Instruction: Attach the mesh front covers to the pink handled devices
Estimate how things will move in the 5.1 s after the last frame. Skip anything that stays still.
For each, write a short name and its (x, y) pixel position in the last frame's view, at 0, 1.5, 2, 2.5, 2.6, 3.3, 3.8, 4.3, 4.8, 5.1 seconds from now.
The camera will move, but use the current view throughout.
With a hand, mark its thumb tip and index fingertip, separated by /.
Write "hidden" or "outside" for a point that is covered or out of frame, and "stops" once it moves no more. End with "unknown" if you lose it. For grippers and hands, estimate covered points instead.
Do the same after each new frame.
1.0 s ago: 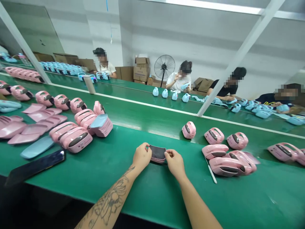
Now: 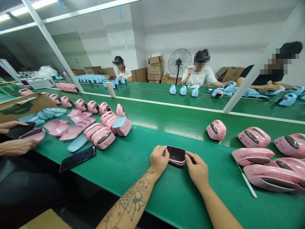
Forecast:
pink handled device: (121, 111) (121, 111) (126, 110) (130, 110) (134, 108) (132, 181) (147, 175) (143, 185) (146, 194) (150, 200)
pink mesh front cover: (176, 154) (179, 158) (172, 169) (176, 168) (178, 167) (188, 193) (185, 198) (165, 190) (160, 200) (162, 206)
left hand: (164, 150)/(167, 148) (168, 152)/(169, 150) (136, 104)/(133, 101) (138, 99)/(136, 98) (138, 102)/(138, 101) (146, 188)/(141, 164) (152, 196)/(148, 158) (141, 190)/(147, 165) (152, 210)/(152, 175) (158, 213)/(156, 179)
right hand: (185, 155)/(183, 153) (189, 157)/(179, 152) (184, 162)/(166, 163) (188, 158)/(170, 161) (192, 158)/(175, 160) (204, 183)/(180, 179) (199, 191)/(178, 186) (160, 196)/(169, 172) (152, 214)/(166, 177) (154, 226)/(168, 182)

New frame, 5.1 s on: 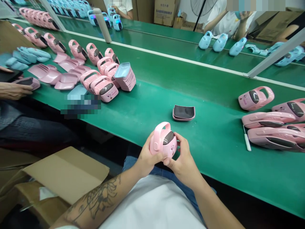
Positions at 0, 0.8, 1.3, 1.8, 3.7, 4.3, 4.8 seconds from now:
pink handled device: (163, 141) (167, 145) (165, 139) (160, 137) (177, 152) (187, 154) (188, 152)
pink mesh front cover: (170, 148) (171, 152) (167, 142) (161, 138) (178, 164) (187, 165) (194, 161)
left hand: (168, 152)/(164, 130) (166, 142)/(171, 135) (160, 132)/(166, 133) (153, 127)/(165, 130) (169, 152)/(166, 138) (158, 134)/(174, 137) (187, 163)/(188, 140)
right hand: (163, 160)/(175, 133) (169, 159)/(166, 143) (174, 154)/(174, 134) (168, 142)/(174, 134) (189, 160)/(184, 140) (187, 167)/(198, 141) (188, 159)/(196, 138)

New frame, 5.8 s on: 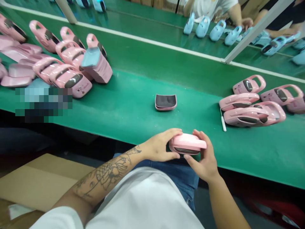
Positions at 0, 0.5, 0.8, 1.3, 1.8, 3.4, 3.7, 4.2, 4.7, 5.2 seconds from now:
pink handled device: (187, 144) (188, 146) (201, 97) (197, 75) (211, 76) stops
pink handled device: (96, 45) (96, 45) (96, 45) (96, 45) (96, 45) (108, 47) (134, 57) (144, 111) (143, 114) (151, 130)
pink mesh front cover: (186, 154) (191, 120) (193, 105) (193, 80) (206, 82) stops
pink mesh front cover: (166, 101) (166, 101) (166, 103) (167, 103) (165, 104) (184, 103) (190, 104) (188, 117) (169, 129) (160, 137)
left hand: (180, 159)/(186, 134) (187, 138)/(188, 135) (169, 111)/(168, 99) (161, 111)/(164, 109) (160, 110)/(163, 109) (122, 41)/(114, 36) (127, 53)/(123, 51) (140, 122)/(136, 109) (144, 117)/(141, 103) (152, 140)/(149, 116)
right hand: (186, 156)/(200, 134) (180, 149)/(191, 138) (196, 102)/(207, 100) (192, 79)/(206, 79) (186, 101)/(185, 102) (199, 94)/(179, 91) (208, 96)/(185, 91) (203, 110)/(179, 106) (169, 131)/(173, 115) (152, 142)/(163, 121)

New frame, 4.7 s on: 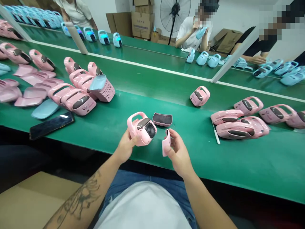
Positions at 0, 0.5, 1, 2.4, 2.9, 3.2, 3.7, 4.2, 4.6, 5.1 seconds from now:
pink handled device: (142, 129) (151, 144) (153, 146) (155, 153) (156, 155) (156, 153) (155, 151) (153, 166) (151, 173) (156, 177)
pink mesh front cover: (166, 143) (156, 151) (157, 154) (154, 164) (155, 166) (154, 163) (155, 160) (151, 179) (147, 191) (153, 194)
left hand: (142, 133)/(140, 119) (150, 154)/(148, 131) (152, 159)/(149, 132) (149, 162)/(158, 143) (156, 169)/(156, 146) (157, 163)/(156, 143) (157, 154)/(158, 141) (157, 187)/(155, 150) (153, 199)/(151, 156) (161, 208)/(160, 161)
right hand: (165, 145)/(169, 130) (150, 156)/(160, 135) (151, 162)/(162, 137) (156, 172)/(151, 162) (158, 174)/(155, 159) (156, 172)/(152, 158) (153, 171)/(153, 150) (151, 189)/(152, 181) (148, 196)/(148, 194) (151, 205)/(153, 190)

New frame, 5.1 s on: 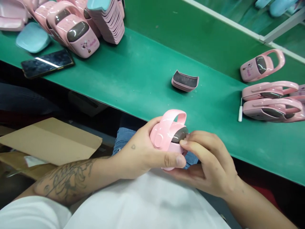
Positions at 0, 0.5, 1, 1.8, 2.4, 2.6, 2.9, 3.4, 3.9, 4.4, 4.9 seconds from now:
pink handled device: (169, 137) (171, 135) (169, 134) (167, 131) (162, 119) (161, 116) (155, 115) (157, 120) (159, 144) (152, 162) (153, 166)
pink mesh front cover: (175, 150) (179, 150) (176, 147) (173, 145) (165, 124) (165, 121) (159, 118) (160, 129) (163, 152) (152, 174) (155, 178)
left hand: (192, 165)/(182, 120) (193, 168)/(181, 120) (189, 160)/(178, 120) (189, 155)/(177, 111) (158, 112)/(166, 114) (154, 107)/(163, 108) (146, 103)/(157, 104) (145, 127)/(150, 110) (145, 158)/(148, 123) (152, 184)/(158, 136) (158, 189)/(162, 143)
right hand: (169, 159)/(178, 147) (176, 162)/(182, 148) (173, 158)/(174, 147) (170, 156)/(174, 146) (177, 131)/(166, 122) (175, 124)/(159, 121) (168, 118)/(154, 117) (159, 139)/(161, 117) (164, 159)/(169, 129) (159, 181)/(157, 143) (159, 188)/(157, 147)

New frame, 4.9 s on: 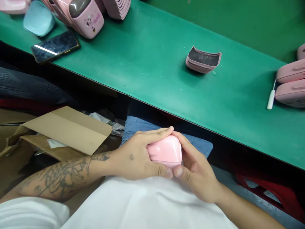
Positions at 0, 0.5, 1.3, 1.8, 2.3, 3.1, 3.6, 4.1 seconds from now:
pink handled device: (164, 151) (168, 157) (180, 144) (177, 146) (192, 122) (197, 99) (197, 96) (206, 95)
pink mesh front cover: (167, 163) (170, 170) (183, 155) (181, 157) (201, 135) (206, 110) (206, 105) (215, 105)
left hand: (170, 175)/(173, 128) (177, 181)/(179, 133) (182, 160)/(188, 137) (180, 160)/(182, 130) (194, 139)/(184, 103) (199, 115)/(199, 87) (197, 114)/(200, 83) (201, 110)/(207, 82)
right hand: (172, 173)/(169, 132) (176, 177)/(174, 136) (195, 132)/(181, 130) (195, 132)/(179, 131) (246, 120)/(206, 110) (202, 105)/(214, 87) (199, 104)/(216, 81) (207, 105)/(219, 81)

